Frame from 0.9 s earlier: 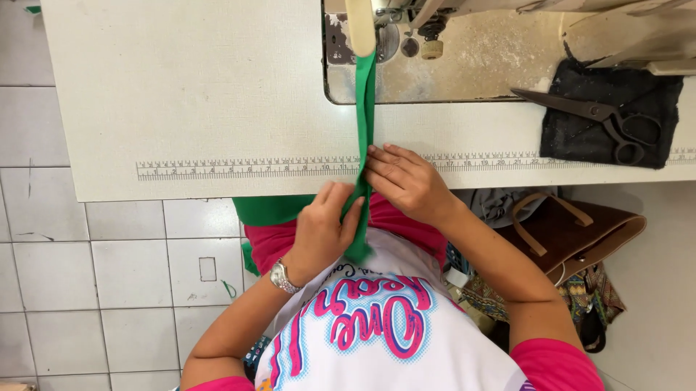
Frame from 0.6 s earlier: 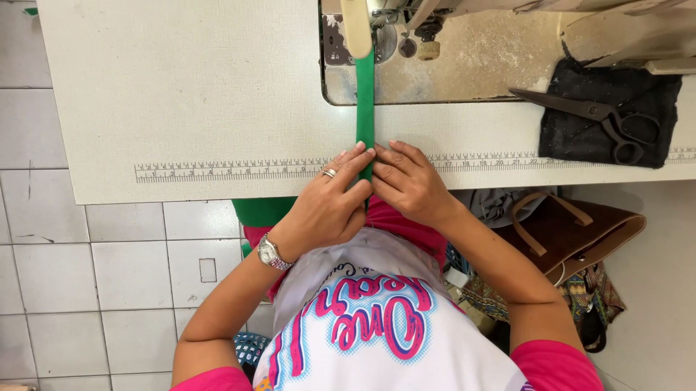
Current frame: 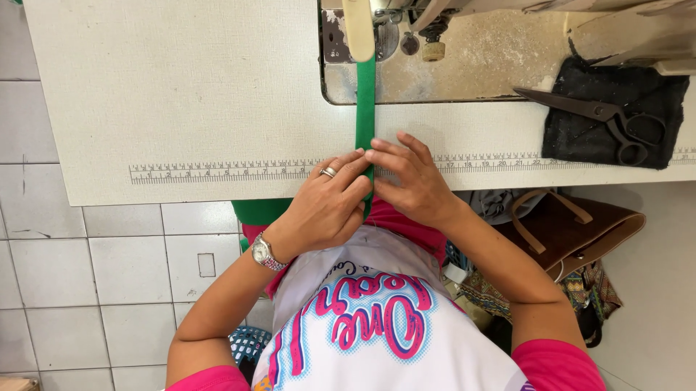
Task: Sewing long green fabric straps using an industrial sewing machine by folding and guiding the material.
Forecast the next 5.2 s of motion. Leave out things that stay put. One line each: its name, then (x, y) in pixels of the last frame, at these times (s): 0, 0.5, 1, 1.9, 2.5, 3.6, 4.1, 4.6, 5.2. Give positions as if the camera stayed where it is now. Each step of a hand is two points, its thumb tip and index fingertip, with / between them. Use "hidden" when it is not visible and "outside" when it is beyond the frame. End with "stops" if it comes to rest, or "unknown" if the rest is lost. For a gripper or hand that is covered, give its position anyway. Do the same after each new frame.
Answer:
long green fabric strap: (365, 136) (365, 140) (366, 133) (360, 122) (355, 143) (364, 128) (366, 116) (366, 91) (368, 100)
left hand: (364, 202)/(368, 188) (363, 97)/(374, 83) (364, 89)/(375, 76) (369, 140)/(356, 111) (362, 194)/(349, 173) (367, 195)/(370, 180) (375, 200)/(376, 171) (378, 169)/(381, 126) (379, 112)/(372, 83)
right hand: (371, 177)/(369, 179) (370, 174)/(372, 177) (376, 146)/(373, 149) (369, 103)/(367, 99) (362, 180)/(354, 175) (369, 187)/(369, 189) (373, 177)/(374, 182) (378, 136)/(380, 144) (380, 89)/(376, 92)

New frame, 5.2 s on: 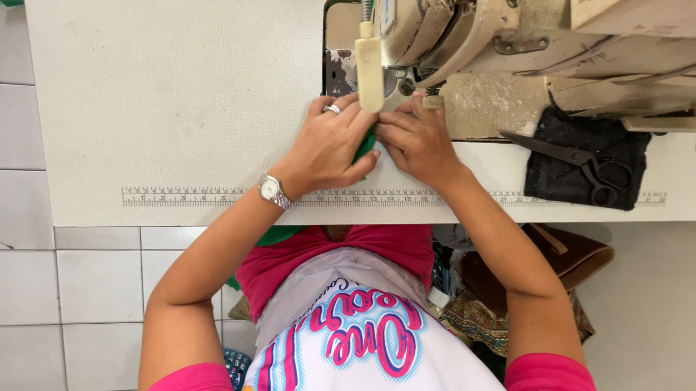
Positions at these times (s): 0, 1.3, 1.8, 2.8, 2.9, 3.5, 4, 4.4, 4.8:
long green fabric strap: (368, 139) (366, 134) (365, 133) (367, 136) (367, 134) (371, 136) (371, 117) (375, 109) (375, 92)
left hand: (378, 152)/(372, 124) (361, 179)/(357, 155) (362, 175)/(358, 180) (366, 170)/(370, 167) (363, 162)/(368, 160) (364, 133)/(375, 127) (356, 113)/(364, 109) (369, 116)/(364, 111) (371, 115)/(366, 115)
right hand: (379, 130)/(375, 132) (364, 164)/(364, 163) (365, 173)/(365, 172) (372, 187)/(368, 179) (372, 186)/(369, 180) (377, 163)/(375, 156) (375, 137)/(373, 127) stops

